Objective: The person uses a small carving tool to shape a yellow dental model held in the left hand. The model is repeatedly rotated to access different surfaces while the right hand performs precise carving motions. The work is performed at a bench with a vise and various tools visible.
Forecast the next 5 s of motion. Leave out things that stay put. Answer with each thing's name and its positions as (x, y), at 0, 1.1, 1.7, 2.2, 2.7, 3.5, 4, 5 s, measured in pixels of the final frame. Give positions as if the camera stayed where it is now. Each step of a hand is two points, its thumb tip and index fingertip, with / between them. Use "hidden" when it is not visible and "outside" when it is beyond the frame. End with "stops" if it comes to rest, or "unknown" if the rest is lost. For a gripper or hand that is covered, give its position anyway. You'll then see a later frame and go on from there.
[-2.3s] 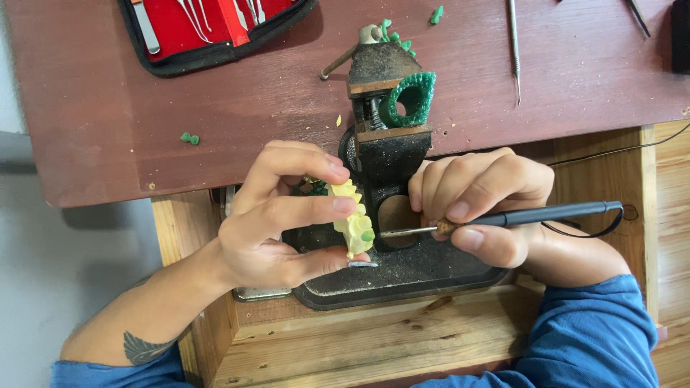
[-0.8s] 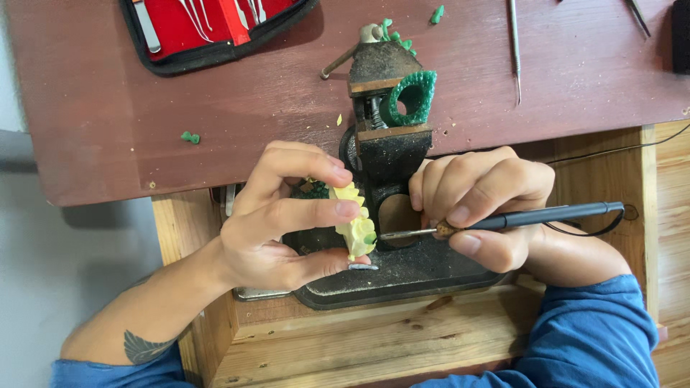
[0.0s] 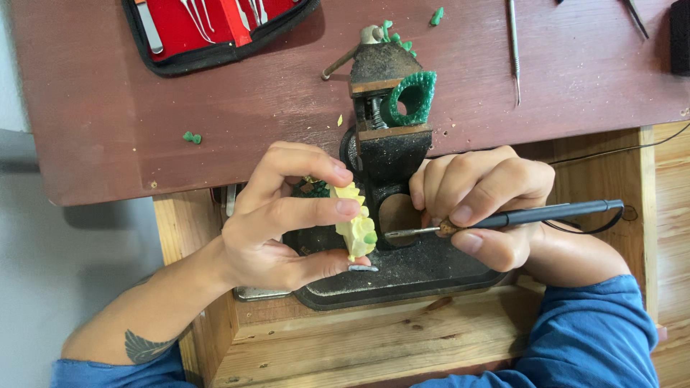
left hand: (366, 257)/(351, 212) (355, 247)/(345, 217) (354, 246)/(347, 218) (356, 248)/(348, 218) (353, 244)/(346, 218) (352, 243)/(341, 227) (351, 241)/(342, 226) (354, 248)/(342, 227)

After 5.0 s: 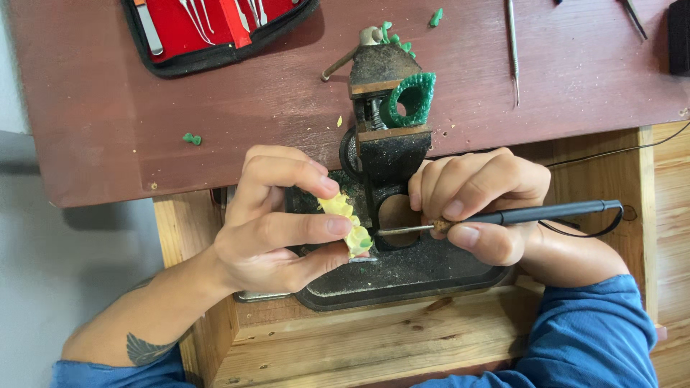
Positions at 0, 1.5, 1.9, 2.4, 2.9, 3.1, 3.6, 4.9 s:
yellow dental model: (348, 223) (335, 209) (332, 199) (334, 201) (328, 205) (323, 212) (328, 219) (340, 219)
corded wax carving pen: (505, 218) (529, 96) stops
left hand: (354, 248)/(342, 228) (298, 238)/(308, 198) (281, 224)/(308, 178) (301, 272)/(321, 187) (322, 211)/(322, 175) (326, 212)/(325, 183) (328, 223)/(302, 181) (338, 224)/(321, 174)
right hand: (457, 234)/(458, 212) (506, 98)/(515, 82) (503, 98)/(509, 80) (501, 98)/(511, 80) (504, 98)/(509, 81) (502, 96)/(507, 81) (503, 95)/(510, 79) (503, 90)/(507, 76)

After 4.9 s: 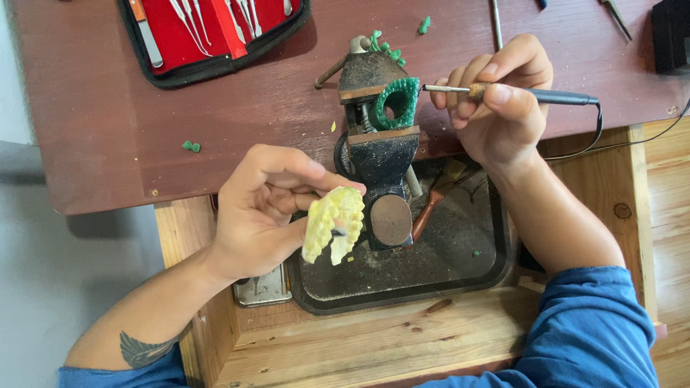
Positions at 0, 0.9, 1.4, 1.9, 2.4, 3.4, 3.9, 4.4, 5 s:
yellow dental model: (333, 219) (334, 223) (339, 230) (340, 231) (339, 232) (337, 229) (335, 228) (329, 218) (333, 211)
corded wax carving pen: (511, 94) (485, 208) (474, 205) (473, 206) (473, 206) (474, 202) (474, 202) (524, 119) (506, 103)
left hand: (332, 224)/(315, 176) (331, 236)/(312, 183) (346, 244)/(316, 207) (351, 249)/(317, 205) (350, 249)/(316, 207) (346, 243)/(316, 204) (346, 241)/(316, 205) (336, 228)/(313, 184) (330, 219)/(325, 165)
right hand: (488, 92)/(492, 79) (442, 221)/(455, 196) (433, 214)/(447, 191) (429, 216)/(444, 193) (428, 216)/(444, 193) (429, 210)/(442, 187) (431, 209)/(446, 188) (505, 118)/(508, 106) (485, 100)/(487, 89)

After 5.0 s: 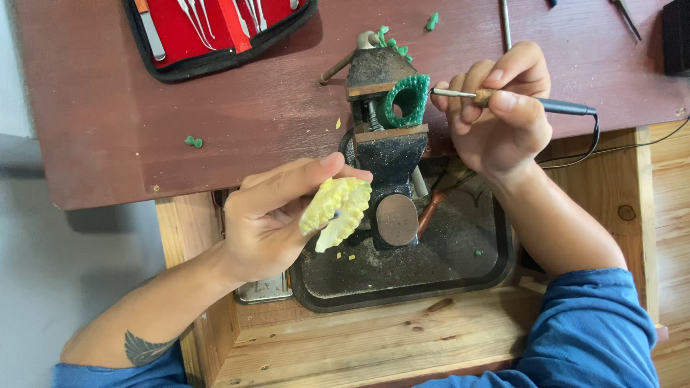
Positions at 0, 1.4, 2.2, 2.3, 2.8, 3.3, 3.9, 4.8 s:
yellow dental model: (339, 209) (339, 218) (344, 223) stops
corded wax carving pen: (515, 101) (513, 101) (518, 102) (525, 115) (488, 198) stops
left hand: (335, 217)/(331, 162) (333, 215)/(336, 194) (339, 230)/(321, 197) (336, 231)/(318, 202) (334, 233)/(317, 203) (334, 233)/(317, 203) (336, 232)/(315, 202) (339, 240)/(318, 206)
right hand: (494, 98)/(496, 87) (494, 99)/(496, 89) (500, 100)/(500, 89) (505, 114)/(508, 104) (448, 211)/(454, 186) (440, 215)/(451, 188) (442, 212)/(456, 189) (439, 210)/(451, 186)

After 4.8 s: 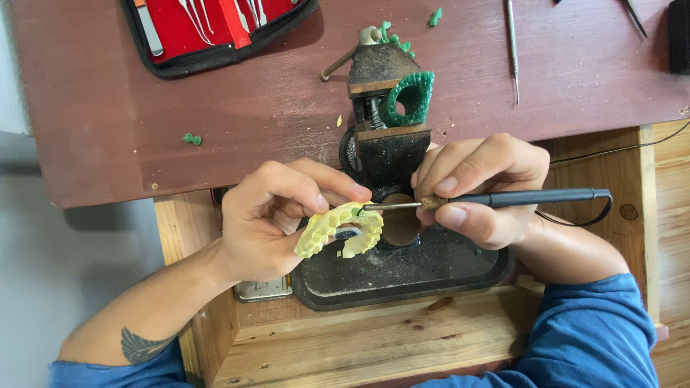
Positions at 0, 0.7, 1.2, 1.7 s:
right hand: (441, 211)/(453, 187) (444, 214)/(458, 190) (450, 212)/(459, 188) (455, 214)/(467, 190)

